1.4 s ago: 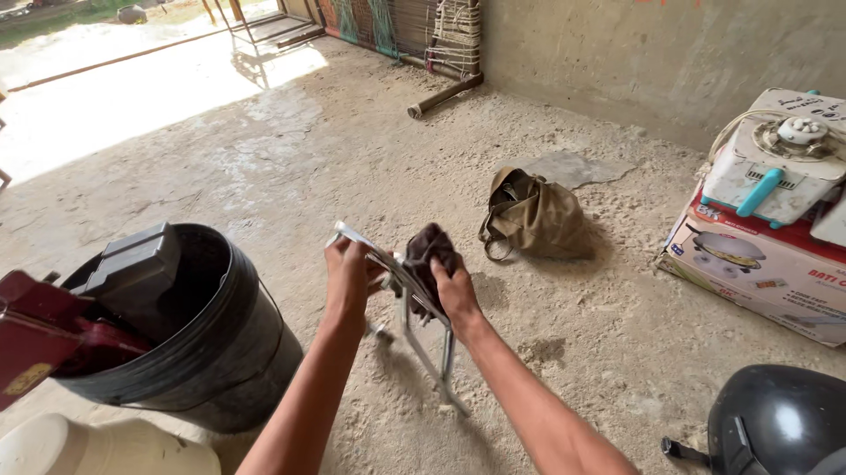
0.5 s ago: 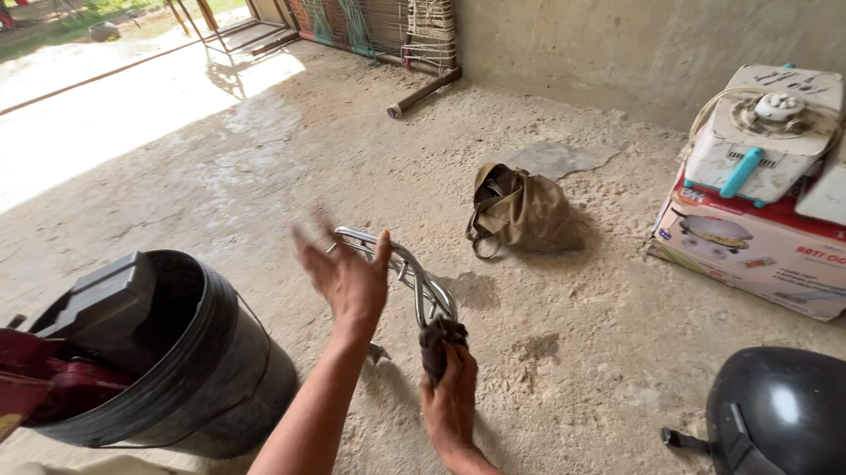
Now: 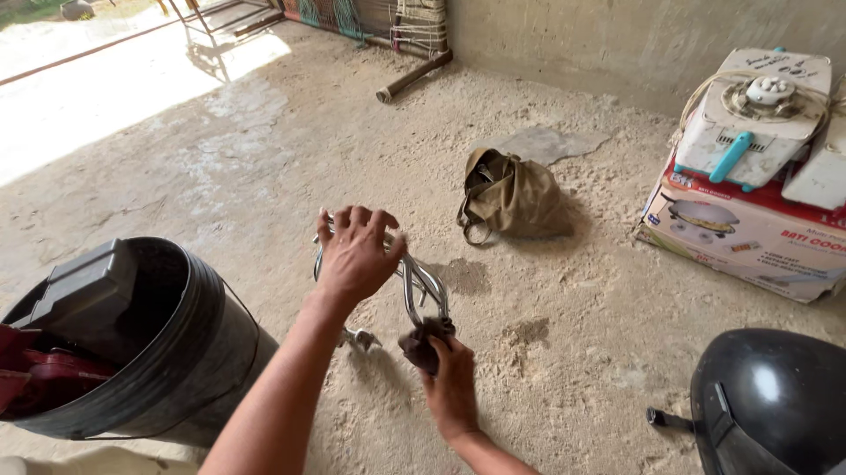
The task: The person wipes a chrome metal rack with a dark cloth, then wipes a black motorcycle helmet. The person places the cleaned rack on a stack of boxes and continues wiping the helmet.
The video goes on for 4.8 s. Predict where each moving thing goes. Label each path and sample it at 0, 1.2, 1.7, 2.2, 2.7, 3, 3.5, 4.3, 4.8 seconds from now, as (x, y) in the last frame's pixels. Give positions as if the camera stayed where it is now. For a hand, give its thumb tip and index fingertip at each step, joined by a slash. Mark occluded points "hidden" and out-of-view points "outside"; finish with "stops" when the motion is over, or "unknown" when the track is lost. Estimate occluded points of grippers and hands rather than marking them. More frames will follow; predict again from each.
chrome metal rack: (403, 284) (397, 293) (396, 303) (387, 303) (363, 284) (347, 278) (336, 283) (304, 286) (296, 289)
dark cloth: (424, 343) (432, 284) (407, 269) (438, 334) (408, 297) (448, 299) (434, 307) (358, 273) (323, 253)
left hand: (403, 237)/(389, 226) (397, 280)/(379, 265) (394, 296)/(371, 286) (391, 286)/(362, 282) (359, 265)/(330, 273) (348, 256)/(323, 267) (319, 258)/(294, 270) (280, 259)/(260, 279) (285, 251)/(270, 272)
right hand: (411, 360)/(431, 329) (432, 288)/(437, 283) (392, 266)/(404, 256) (441, 328)/(433, 328) (398, 320)/(411, 294) (445, 307)/(454, 298) (435, 314)/(437, 303) (351, 288)/(345, 270) (331, 266)/(333, 248)

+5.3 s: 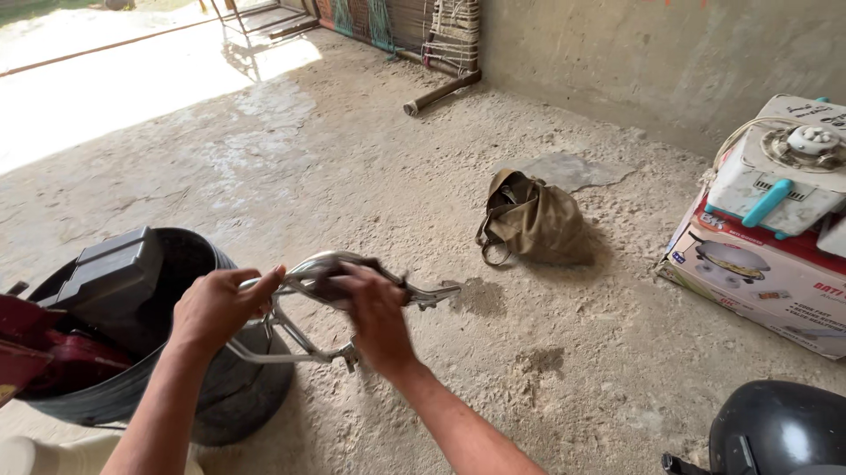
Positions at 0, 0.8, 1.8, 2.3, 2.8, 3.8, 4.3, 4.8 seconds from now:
chrome metal rack: (317, 303) (325, 324) (339, 363) (382, 345) (381, 329) (404, 365) (573, 281) (634, 270)
dark cloth: (346, 280) (367, 281) (379, 341) (465, 258) (446, 299) (427, 282) (597, 231) (666, 259)
left hand: (284, 274)/(271, 293) (273, 275)/(277, 292) (346, 281)/(327, 237) (367, 269)/(368, 247) (367, 261)/(365, 245) (384, 309)/(357, 302) (552, 216)/(532, 193) (609, 243)/(555, 194)
right hand: (348, 291)/(346, 276) (373, 273)/(381, 270) (384, 307)/(403, 298) (453, 268)/(458, 256) (442, 292)/(435, 286) (415, 293)/(427, 276) (582, 232)/(599, 221) (652, 264)/(684, 258)

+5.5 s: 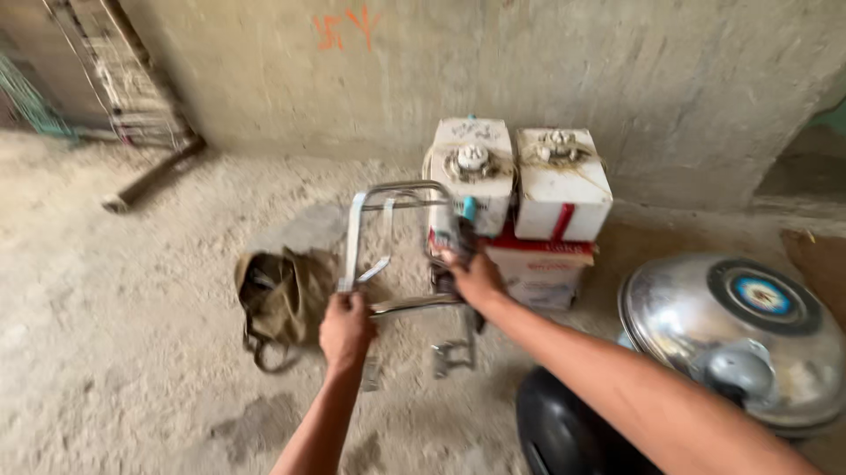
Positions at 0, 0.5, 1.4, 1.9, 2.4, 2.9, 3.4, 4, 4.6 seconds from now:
chrome metal rack: (403, 280) (457, 245) (472, 245) (479, 249) (465, 253) stops
dark cloth: (456, 253) (509, 225) (526, 218) (520, 219) (536, 318) (574, 412) (569, 404) (540, 382) (390, 393)
black motorcycle helmet: (575, 429) (575, 429) (575, 429) (575, 429) (575, 429) outside (572, 474) (533, 461) (368, 470)
left hand: (354, 289)/(351, 295) (422, 244)/(407, 248) (459, 253)/(405, 229) (485, 272)/(471, 233) (527, 303)/(514, 282) (568, 411)/(513, 385) (517, 420)/(488, 442) (476, 419)/(460, 445) (289, 425)/(299, 453)
right hand: (444, 255)/(461, 245) (495, 231)/(519, 229) (510, 227)/(539, 219) (514, 234)/(533, 212) (530, 296)/(545, 285) (595, 391)/(614, 381) (619, 386)/(612, 393) (598, 378)/(591, 393) (436, 378)/(424, 381)

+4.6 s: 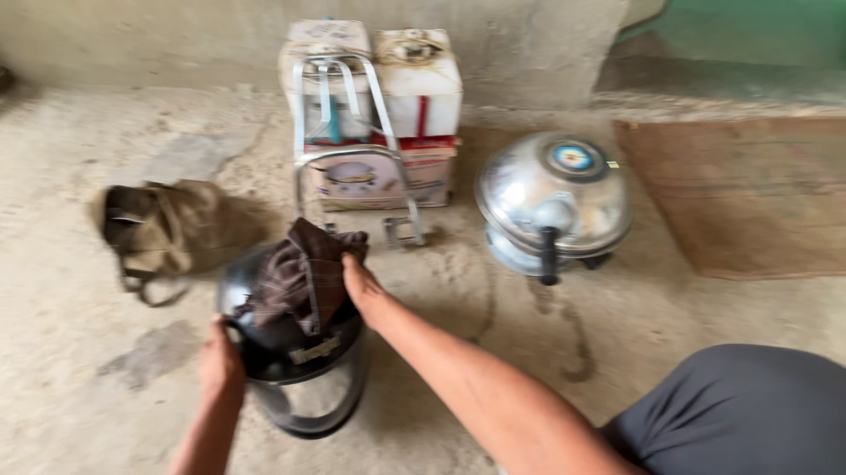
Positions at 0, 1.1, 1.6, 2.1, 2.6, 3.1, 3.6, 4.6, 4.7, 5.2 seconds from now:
dark cloth: (307, 274) (297, 260) (280, 288) (297, 318) (317, 263) (254, 280) (315, 281) (339, 289) (338, 299) (359, 311)
black motorcycle helmet: (297, 336) (294, 339) (280, 328) stops
left hand: (217, 315)/(234, 343) (242, 303)/(216, 288) (228, 290)/(220, 301) (216, 309)/(206, 313) (289, 303)/(223, 302) (296, 316)/(220, 312) (268, 300)/(221, 311) (309, 320)/(260, 286) stops
right hand: (344, 253)/(338, 265) (280, 277)/(299, 246) (269, 311)/(270, 279) (264, 359)/(267, 322) (317, 260)/(333, 259) (242, 293)/(243, 282) (323, 288)/(326, 281) (327, 296)/(343, 286) (330, 310)/(348, 300) (349, 322)/(359, 310)

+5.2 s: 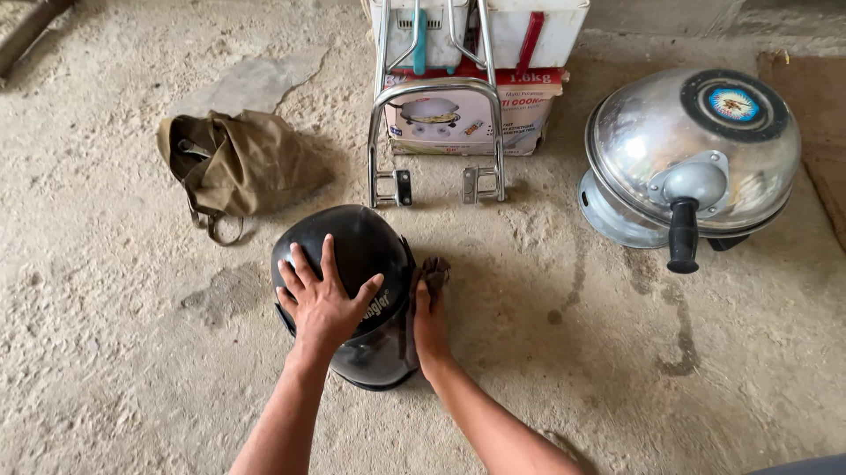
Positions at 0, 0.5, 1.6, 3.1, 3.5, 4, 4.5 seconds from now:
dark cloth: (432, 277) (425, 258) (420, 269) (363, 318) (348, 315) (349, 354) (329, 348)
left hand: (380, 280)/(325, 237) (381, 282)/(324, 238) (382, 286)/(324, 239) (286, 341)/(266, 336) (312, 312)/(280, 304) (322, 368)/(294, 375) (305, 334)/(312, 333)
right hand: (422, 289)/(431, 274) (412, 268)/(429, 250) (421, 269)/(424, 263) (334, 381)/(313, 347) (342, 287)/(327, 259) (348, 282)/(348, 247) (353, 281)/(350, 244)

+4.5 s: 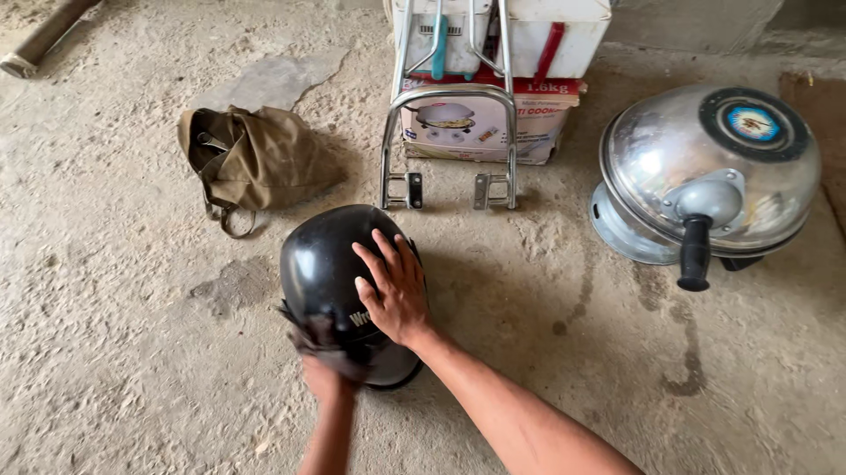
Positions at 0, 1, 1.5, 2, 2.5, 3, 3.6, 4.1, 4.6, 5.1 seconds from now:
dark cloth: (330, 346) (343, 310) (347, 251) (346, 265) (370, 272) (377, 228) (357, 215) (309, 230) (343, 215) (280, 263)
left hand: (307, 330)/(315, 330) (329, 304)/(312, 279) (362, 240)/(352, 208) (295, 218)/(270, 188) (317, 251)/(304, 239) (350, 247)/(309, 235) (358, 266)/(294, 235) (293, 258)/(260, 266) (290, 262)/(253, 265) (267, 253)/(239, 264)
right hand: (358, 279)/(357, 243) (372, 273)/(364, 242) (388, 259)/(386, 231) (310, 299)/(329, 239) (342, 309)/(352, 277) (376, 248)/(393, 220) (368, 227)/(371, 214) (312, 232)/(303, 227) (331, 203)/(353, 209) (280, 263)/(285, 262)

